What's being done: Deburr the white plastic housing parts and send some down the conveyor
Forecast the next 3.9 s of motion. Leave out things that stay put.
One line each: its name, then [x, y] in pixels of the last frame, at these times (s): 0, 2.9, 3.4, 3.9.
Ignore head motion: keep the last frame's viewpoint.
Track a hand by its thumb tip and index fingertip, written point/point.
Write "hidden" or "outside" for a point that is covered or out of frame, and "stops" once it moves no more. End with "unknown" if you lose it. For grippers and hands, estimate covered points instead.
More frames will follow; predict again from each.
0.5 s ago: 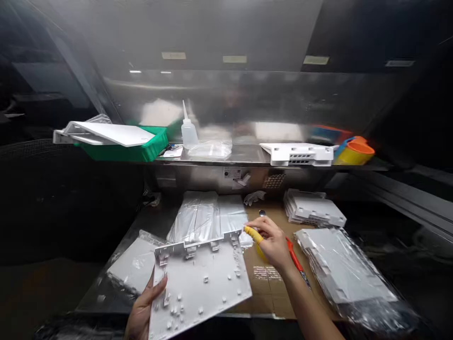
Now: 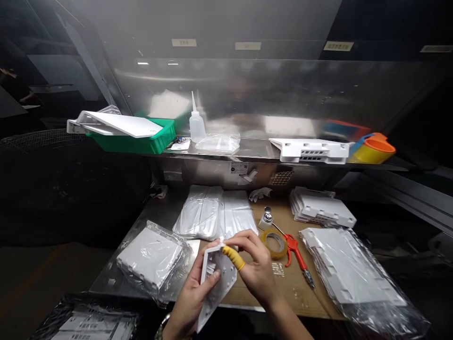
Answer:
white plastic housing: [216, 281] hidden hidden [262, 292]
red air blow gun: [294, 248] hidden [327, 261] [309, 253]

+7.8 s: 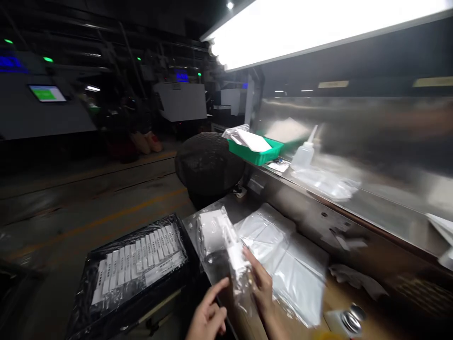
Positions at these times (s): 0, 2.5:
stack of bagged white housings: [211, 233] [114, 257]
left hand: [225, 308]/[228, 285] [110, 254]/[128, 231]
right hand: [247, 270]/[244, 252] [133, 264]/[144, 258]

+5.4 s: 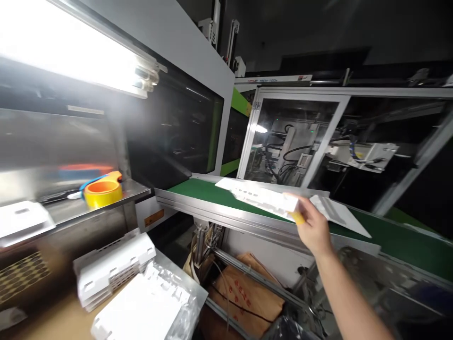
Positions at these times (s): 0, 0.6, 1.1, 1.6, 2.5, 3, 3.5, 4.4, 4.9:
right hand: [290, 209]/[286, 195] outside unknown

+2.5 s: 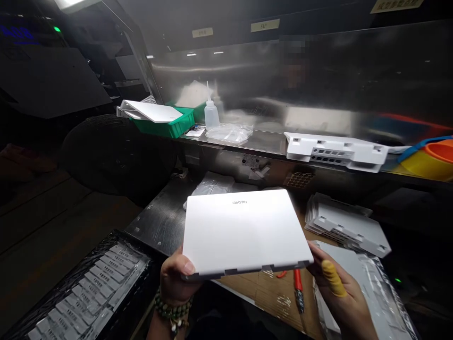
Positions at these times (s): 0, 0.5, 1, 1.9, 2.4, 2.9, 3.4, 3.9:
white plastic housing: [244, 231] [253, 235] [255, 239] [264, 254] [218, 248] [199, 237] [206, 232] [212, 224]
left hand: [192, 266]/[205, 238] [202, 268]/[220, 231] [222, 230]/[219, 220] [235, 255]/[237, 251] [208, 257]/[207, 248] [193, 249]/[191, 240] [200, 246]/[199, 235] [205, 242]/[206, 230]
right hand: [316, 263]/[306, 240] [316, 270]/[309, 246] [321, 267]/[309, 243] [317, 267]/[310, 256] [279, 235]/[276, 231] [279, 231]/[273, 223] [270, 216]/[272, 215] [271, 214]/[267, 212]

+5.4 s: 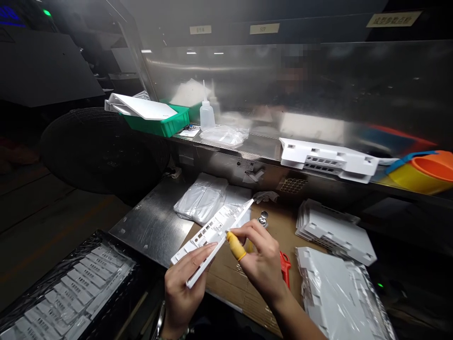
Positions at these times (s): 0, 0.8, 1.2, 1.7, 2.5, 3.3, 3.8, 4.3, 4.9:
white plastic housing: [214, 238] [219, 237] [222, 242] [220, 232] [210, 236] [183, 239] [187, 250] [198, 267] [210, 266]
small white wiping wad: [228, 232] [258, 205] [236, 230] [227, 255] [183, 289] [252, 247] [254, 235] [252, 210] [219, 235]
left hand: [205, 259]/[214, 247] [205, 256]/[208, 244] [211, 256]/[213, 247] [190, 225]/[206, 219] [190, 223]/[186, 207] [137, 236]/[155, 220] [136, 244]/[150, 221] [152, 261]/[153, 235] [213, 254]/[207, 230]
right hand: [228, 242]/[223, 243] [261, 213]/[260, 213] [241, 238]/[238, 234] [235, 265]/[229, 259] [198, 291]/[186, 284] [267, 253]/[258, 247] [266, 242]/[255, 238] [257, 215]/[250, 212] [230, 242]/[224, 236]

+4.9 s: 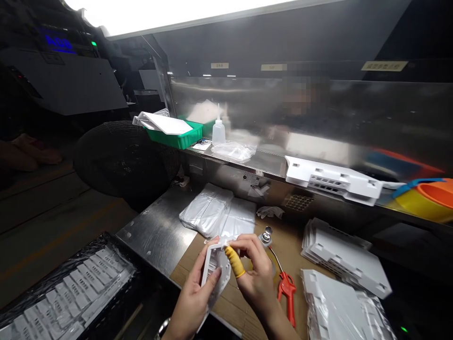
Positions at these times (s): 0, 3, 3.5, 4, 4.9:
red air blow gun: [287, 288] outside [289, 285] [285, 269] hidden
white plastic housing: [215, 274] outside [160, 303] [248, 286] [278, 307]
left hand: [219, 263]/[214, 240] outside [137, 325]/[137, 318] [226, 252]/[224, 259] [235, 238]/[235, 234]
right hand: [236, 253]/[230, 246] outside [292, 283]/[302, 282] [280, 290]/[268, 286] outside/[305, 334]

